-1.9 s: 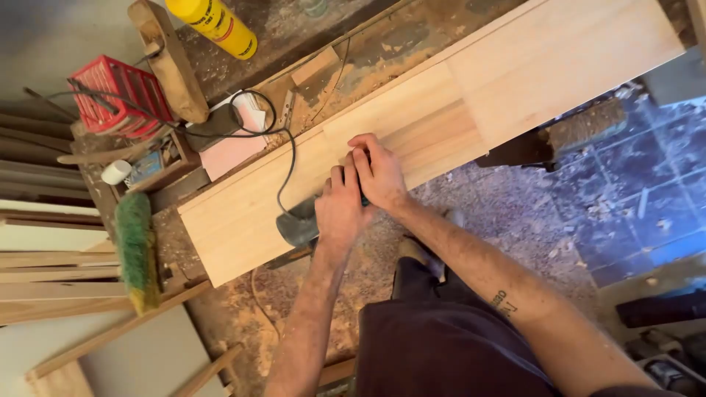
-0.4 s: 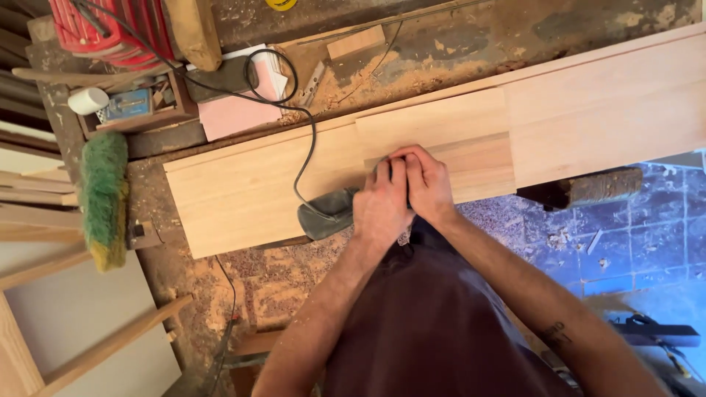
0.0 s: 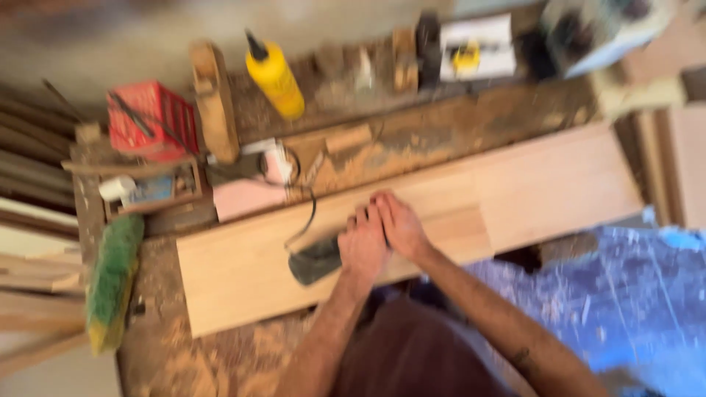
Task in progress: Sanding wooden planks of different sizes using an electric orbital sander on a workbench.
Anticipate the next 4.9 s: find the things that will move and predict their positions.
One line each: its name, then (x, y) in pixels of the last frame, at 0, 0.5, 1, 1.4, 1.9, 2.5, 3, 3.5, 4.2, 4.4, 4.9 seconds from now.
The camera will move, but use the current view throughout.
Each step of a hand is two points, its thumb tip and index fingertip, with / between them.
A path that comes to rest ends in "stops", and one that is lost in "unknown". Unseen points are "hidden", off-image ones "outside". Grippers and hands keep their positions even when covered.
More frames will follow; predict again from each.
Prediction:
teal and black orbital sander: (359, 240) (371, 225) (403, 209) (432, 198) (412, 220) (385, 206) (439, 211) (411, 239) (411, 206) (432, 200) (445, 224)
left hand: (384, 257)/(371, 233) (400, 233)/(373, 197) (425, 219)/(408, 187) (453, 205)/(443, 176) (436, 221)/(425, 204) (412, 210)/(399, 185) (448, 206)/(450, 193) (440, 255)/(420, 229) (429, 203)/(412, 189) (448, 205)/(435, 183) (459, 233)/(452, 211)
right hand: (381, 199)/(372, 199) (434, 232)/(413, 201) (455, 222)/(431, 176) (470, 217)/(455, 173) (449, 239)/(432, 206) (421, 216)/(405, 188) (471, 223)/(459, 202) (448, 252)/(431, 234) (447, 205)/(422, 189) (470, 205)/(445, 187) (485, 236)/(464, 218)

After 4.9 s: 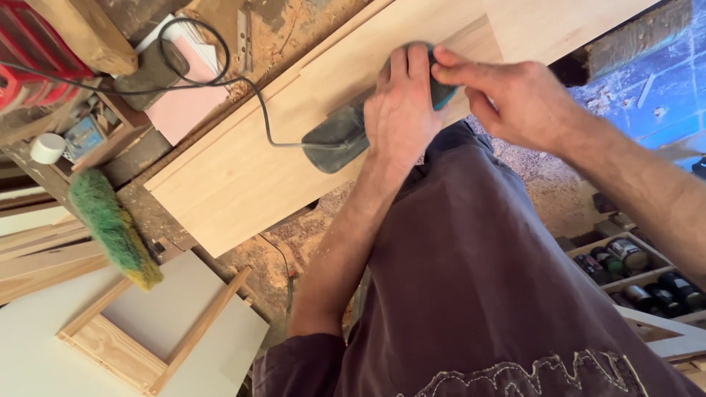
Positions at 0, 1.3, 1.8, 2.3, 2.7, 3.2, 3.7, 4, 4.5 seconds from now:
teal and black orbital sander: (414, 88) (367, 133) (404, 112) (472, 88) (398, 124) (350, 143) (459, 95) (512, 52) (431, 73)
left hand: (442, 90)/(421, 61) (395, 145)/(353, 101) (437, 133)/(405, 86) (504, 112)/(483, 61) (426, 141)/(403, 98) (379, 162)/(350, 119) (487, 124)/(466, 69) (533, 82)/(523, 27) (453, 97)/(433, 41)
right hand: (478, 92)/(439, 72) (372, 130)/(355, 102) (411, 115)/(396, 80) (490, 84)/(476, 58) (408, 122)/(395, 98) (356, 146)/(342, 111) (479, 95)/(463, 62) (538, 46)/(519, 23) (455, 65)/(435, 41)

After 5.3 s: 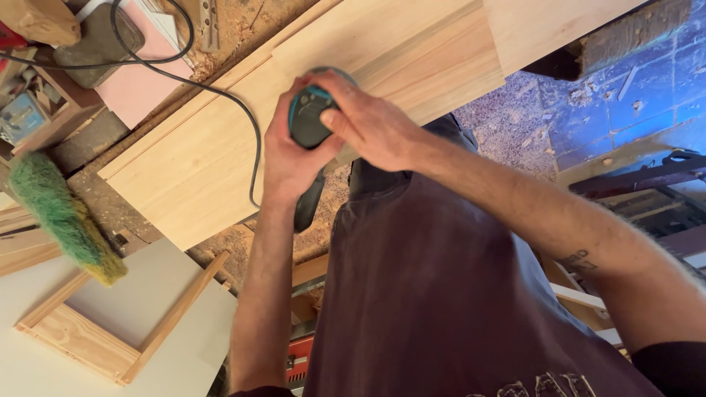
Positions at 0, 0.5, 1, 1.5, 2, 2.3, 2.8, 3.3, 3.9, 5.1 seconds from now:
teal and black orbital sander: (312, 115) (462, 49) (471, 13) (321, 97) (288, 75) (343, 31) outside outside (332, 63) (330, 48)
left hand: (344, 130)/(309, 80) (490, 77)/(473, 16) (502, 36)/outside (353, 110)/(319, 59) (323, 86)/(296, 47) (379, 47)/(353, 3) outside outside (364, 79)/(336, 39) (365, 62)/(334, 21)
right hand: (324, 113)/(307, 79) (498, 43)/(470, 11) outside (335, 87)/(319, 53) (299, 60)/(285, 35) (360, 11)/outside outside outside (349, 43)/(335, 7) (343, 32)/(323, 10)

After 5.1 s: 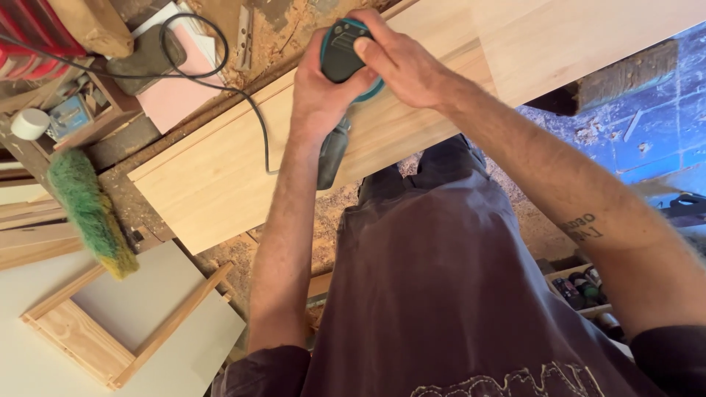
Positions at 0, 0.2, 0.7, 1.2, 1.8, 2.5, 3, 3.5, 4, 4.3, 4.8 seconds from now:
teal and black orbital sander: (346, 57) (381, 31) (479, 9) (381, 135) (272, 116) (427, 25) (463, 105) (325, 172) (315, 87) (370, 70) (356, 144)
left hand: (375, 70)/(351, 36) (413, 48)/(392, 9) (505, 27)/outside (413, 163)/(389, 107) (302, 129)/(282, 95) (462, 34)/(442, 6) (484, 136)/(478, 83) (354, 195)/(331, 146) (345, 102)/(324, 65) (397, 93)/(374, 38) (385, 171)/(359, 118)
right hand: (357, 42)/(343, 27) (400, 12)/outside outside (394, 132)/(381, 102) (276, 107)/(271, 86) unknown

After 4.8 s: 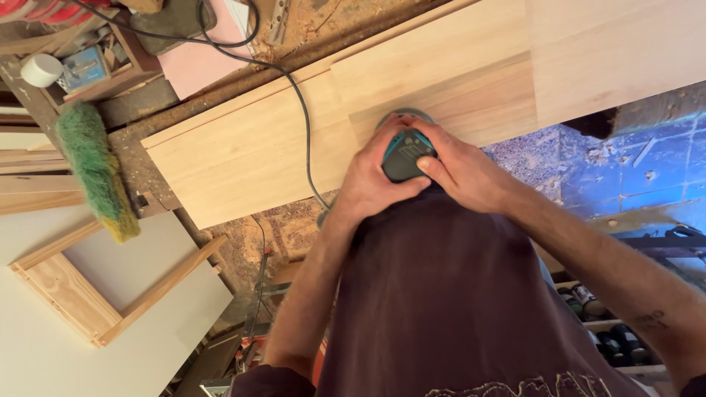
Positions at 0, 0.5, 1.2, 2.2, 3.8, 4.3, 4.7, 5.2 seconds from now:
teal and black orbital sander: (406, 152) (391, 65) (452, 137) (419, 60) (460, 39) (553, 110) (532, 91) (536, 25)
left hand: (430, 183)/(412, 125) (415, 92)/(401, 43) (466, 169)/(460, 111) (449, 80)/(433, 38) (495, 52)/(477, 27) (571, 146)/(565, 86) (547, 121)/(540, 56) (575, 39)/outside
right hand: (416, 154)/(404, 116) (406, 60)/(398, 40) (465, 141)/(453, 103) (438, 51)/(424, 35) (491, 18)/(485, 28) (583, 114)/(570, 90) (568, 92)/(547, 67) (576, 11)/(547, 19)

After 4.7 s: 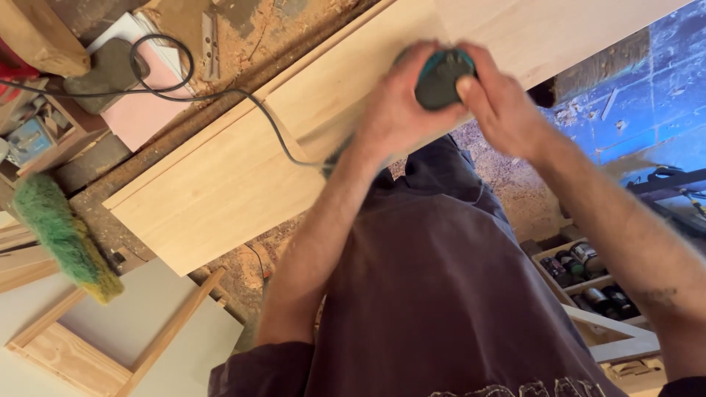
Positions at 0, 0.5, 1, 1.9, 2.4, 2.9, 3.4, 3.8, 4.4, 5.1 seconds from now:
teal and black orbital sander: (438, 81) (420, 16) (499, 95) (349, 213) (350, 193) (253, 225) (257, 228) (262, 232) (260, 224) (387, 101)
short wooden board with darker stripe: (366, 101) (366, 101) (366, 101) (366, 101) (390, 109) (387, 111) (389, 120) (394, 132) outside outside
left hand: (462, 106)/(440, 43) (459, 24)/outside (521, 129)/(505, 68) (364, 226)/(343, 181) (358, 206)/(340, 164) (265, 232)/(221, 207) (265, 232)/(219, 210) (270, 235)/(226, 210) (269, 225)/(220, 204) (398, 108)/(346, 77)
right hand: (462, 78)/(447, 54) outside/(435, 6) (524, 99)/(508, 64) (443, 150)/(475, 120) (470, 179)/(488, 160) (473, 175)/(475, 174) (496, 167)/(468, 177) (482, 163)/(468, 162) outside outside

